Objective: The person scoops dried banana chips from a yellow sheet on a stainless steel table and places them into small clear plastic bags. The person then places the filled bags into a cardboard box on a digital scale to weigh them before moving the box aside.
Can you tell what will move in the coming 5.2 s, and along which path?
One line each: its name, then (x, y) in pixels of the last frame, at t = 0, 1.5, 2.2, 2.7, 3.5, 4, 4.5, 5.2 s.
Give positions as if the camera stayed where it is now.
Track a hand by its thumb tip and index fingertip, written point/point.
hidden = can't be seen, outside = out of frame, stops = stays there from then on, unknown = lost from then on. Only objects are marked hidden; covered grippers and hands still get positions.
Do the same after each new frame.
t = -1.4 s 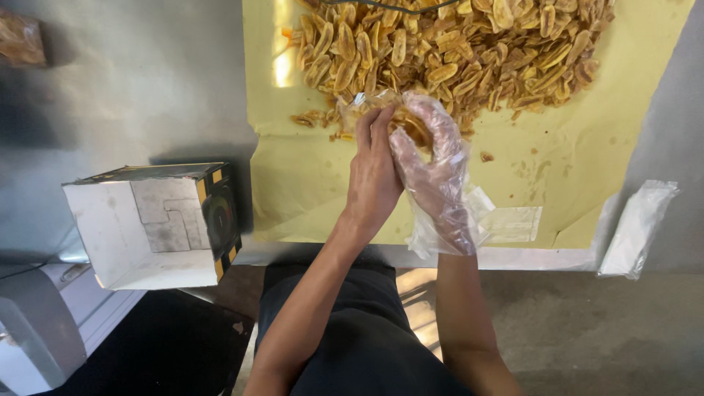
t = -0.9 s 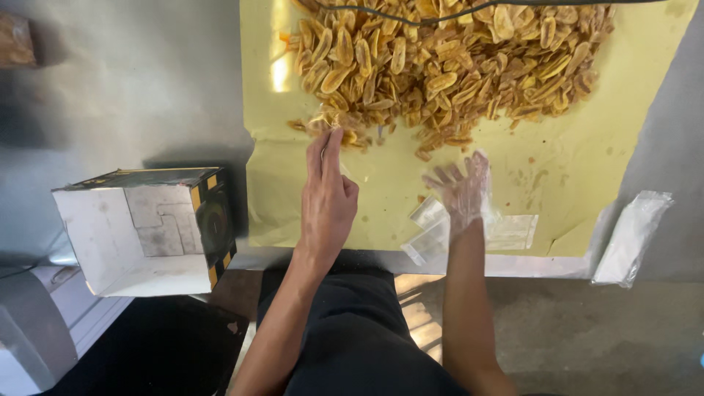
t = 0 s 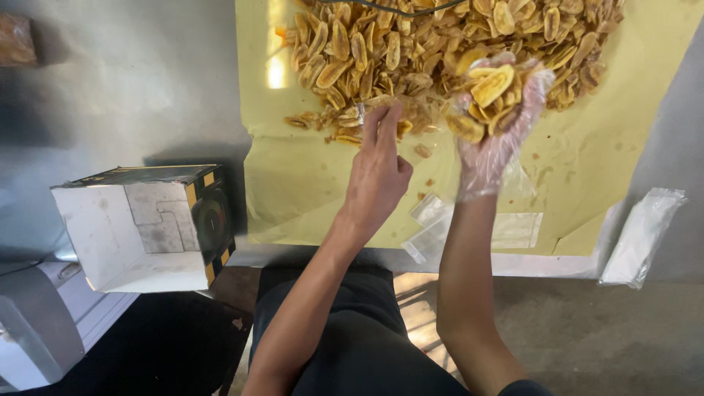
clear plastic bag of banana chips: (401, 119) (398, 130) (411, 136) (413, 129) (393, 171) (306, 202) (321, 222) (177, 224)
handful of banana chips: hidden (466, 76) (458, 125) hidden hidden hidden hidden hidden
left hand: (395, 161)/(395, 102) (371, 148)/(378, 102) (395, 157)/(405, 107) (381, 157)/(395, 108) (344, 191)/(359, 157) (301, 194)/(306, 182) (317, 213)/(322, 199) (140, 241)/(147, 218)
right hand: (530, 89)/(521, 63) (459, 87)/(484, 55) (433, 135)/(459, 119) (445, 130)/(478, 107) (428, 222)/(425, 196) (324, 215)/(331, 208) (323, 232)/(326, 231) (209, 215)/(230, 207)

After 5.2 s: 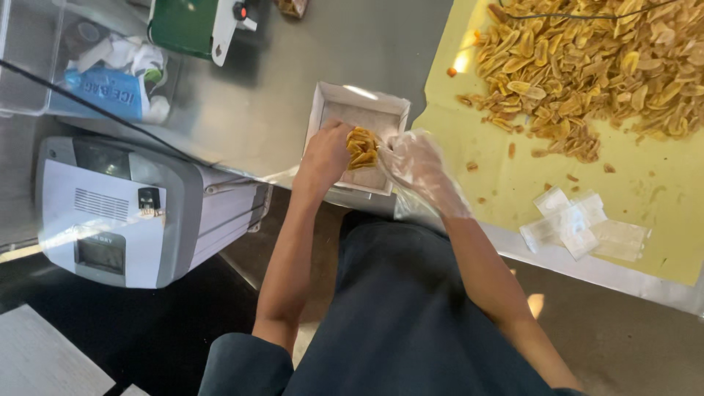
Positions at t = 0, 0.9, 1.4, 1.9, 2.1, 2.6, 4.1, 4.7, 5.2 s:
clear plastic bag of banana chips: (362, 147) (334, 150) (334, 150) (334, 150) (334, 150) (343, 143) outside outside outside
left hand: (340, 144)/(353, 128) (286, 191)/(282, 182) (353, 278)/(349, 277) (340, 249)/(331, 239) (335, 223)/(325, 212) (343, 153)/(336, 148) outside (499, 158)/(504, 141) (532, 209)/(530, 188)
right hand: (383, 152)/(396, 154) (481, 163)/(488, 155) (503, 129)/(513, 108) (509, 124)/(516, 120) (509, 132)/(514, 128) (536, 168)/(547, 157) (505, 253)/(509, 257) (541, 246)/(545, 250) (555, 279)/(558, 277)

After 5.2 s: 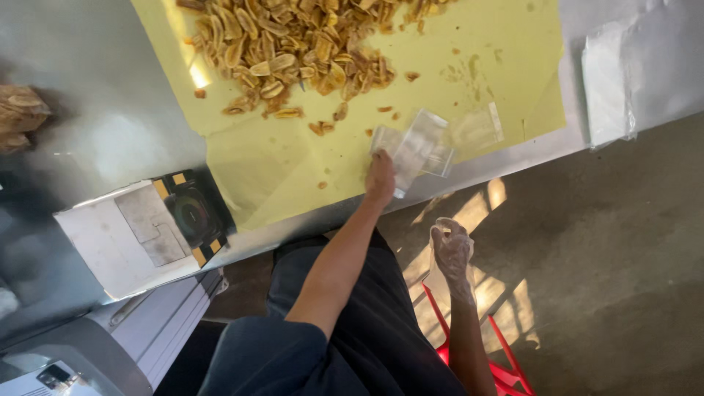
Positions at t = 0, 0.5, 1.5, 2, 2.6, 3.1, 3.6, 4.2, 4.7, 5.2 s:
clear plastic bag of banana chips: (416, 152) (406, 165) (377, 166) (364, 167) (366, 199) (366, 174) (344, 198) (343, 193) (361, 202) (360, 164)
left hand: (393, 169)/(379, 152) (386, 186)/(379, 178) (352, 184)/(360, 180) (336, 197)/(345, 191) (336, 194)/(345, 189) (329, 199)/(339, 201) (309, 165)/(313, 166) (323, 199)/(318, 190) (302, 191)/(300, 155) (353, 196)/(357, 161)
right hand: (434, 228)/(440, 220) (427, 195)/(436, 189) (373, 180)/(379, 179) (356, 188)/(364, 186) (359, 194)/(370, 186) (357, 194)/(364, 189) (337, 208)/(347, 203) (351, 190)/(351, 178) (343, 187)/(344, 174) (372, 182)/(366, 158)

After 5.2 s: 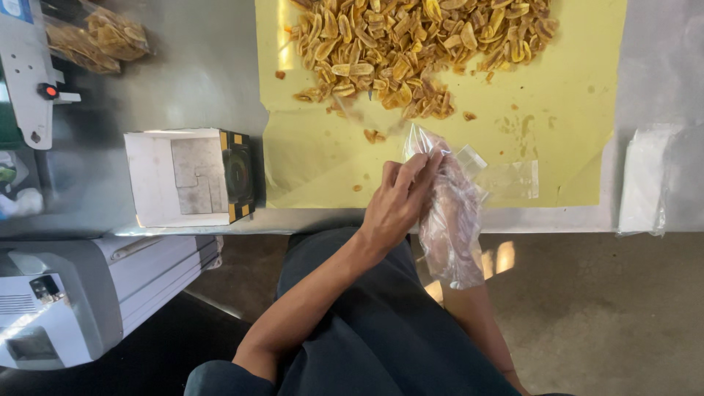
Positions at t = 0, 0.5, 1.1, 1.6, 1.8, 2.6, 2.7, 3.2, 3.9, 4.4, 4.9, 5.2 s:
clear plastic bag of banana chips: (427, 160) (420, 116) (421, 113) (435, 130) (411, 165) (346, 155) (345, 160) (370, 103) (409, 84) (386, 94) (383, 96) (406, 84)
handful of banana chips: hidden hidden hidden hidden hidden (430, 80) (430, 61) (445, 43) (424, 63) hidden hidden hidden
handful of banana chips: hidden hidden hidden hidden hidden hidden hidden hidden hidden hidden (460, 67) (470, 53)
left hand: (415, 186)/(435, 151) (431, 197)/(449, 184) (429, 190)/(441, 180) (420, 188)/(434, 174) (396, 167)/(405, 149) (340, 183)/(343, 153) (338, 188)/(340, 159) (367, 134)/(361, 97) (404, 104)/(397, 67) (375, 111)/(373, 73) (376, 114)/(373, 76) (401, 102)/(394, 66)
right hand: (432, 179)/(430, 157) (429, 163)/(435, 145) (427, 143)/(445, 111) (412, 139)/(433, 103) (394, 172)/(402, 143) (442, 59)/(448, 75) (455, 34)/(449, 55) (464, 25)/(452, 25) (409, 80)/(421, 42) (513, 25)/(531, 16) (469, 42)/(481, 38) (488, 36)/(484, 36)

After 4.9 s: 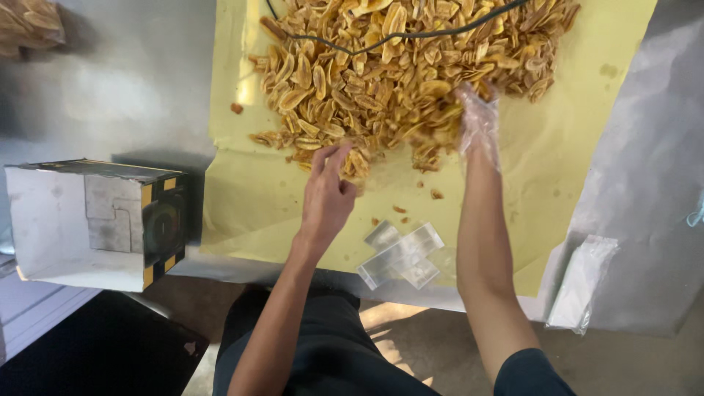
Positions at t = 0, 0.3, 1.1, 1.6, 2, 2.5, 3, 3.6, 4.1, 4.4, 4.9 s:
clear plastic bag of banana chips: (354, 163) (382, 158) (377, 153) (357, 175) (320, 239) (251, 248) (243, 236) outside (86, 260) (59, 297) (59, 297)
handful of banana chips: (451, 108) (464, 111) (390, 157) hidden hidden hidden hidden hidden hidden hidden hidden
left hand: (343, 180)/(346, 138) (374, 174)/(373, 132) (370, 168)/(361, 126) (344, 191)/(348, 148) (322, 228)/(328, 189) (259, 251)/(255, 224) (259, 234)/(261, 215) outside (114, 257)/(88, 239) (109, 307)/(90, 292) (198, 357)/(188, 351)
right hand: (466, 86)/(480, 78) (487, 101)/(483, 93) (382, 168)/(386, 139) (386, 172)/(389, 170) (376, 212)/(380, 214) (288, 234)/(294, 232) (273, 235)/(281, 231) (285, 248)/(299, 240) (344, 209)/(361, 199) (378, 98)/(409, 68) (419, 64)/(440, 53)

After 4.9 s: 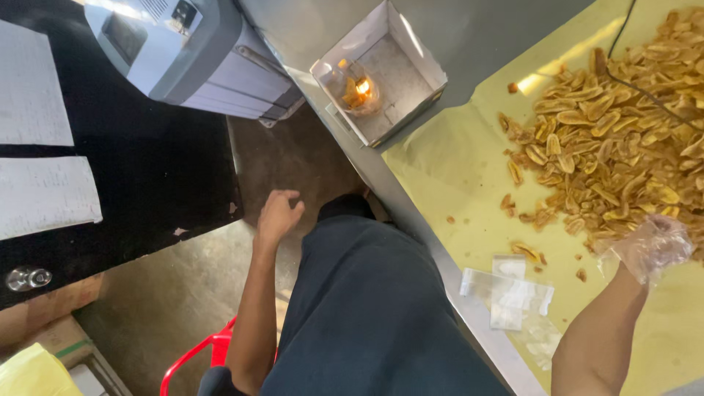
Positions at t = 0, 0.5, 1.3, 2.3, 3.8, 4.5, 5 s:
clear plastic bag of banana chips: (356, 92) (356, 92) (356, 92) (356, 92) (409, 75) outside outside
few banana chips: hidden (618, 252) (423, 91) (416, 62) hidden hidden hidden
left hand: (301, 204)/(295, 193) (333, 155)/(332, 144) (363, 76)/(363, 62) (323, 176)/(322, 175) (392, 88)/(399, 89) outside outside
right hand: (652, 213)/(674, 223) (622, 233)/(626, 237) (435, 103)/(439, 93) (416, 72)/(416, 58) (566, 247)/(596, 251) (508, 298)/(528, 315) (467, 297)/(482, 322)

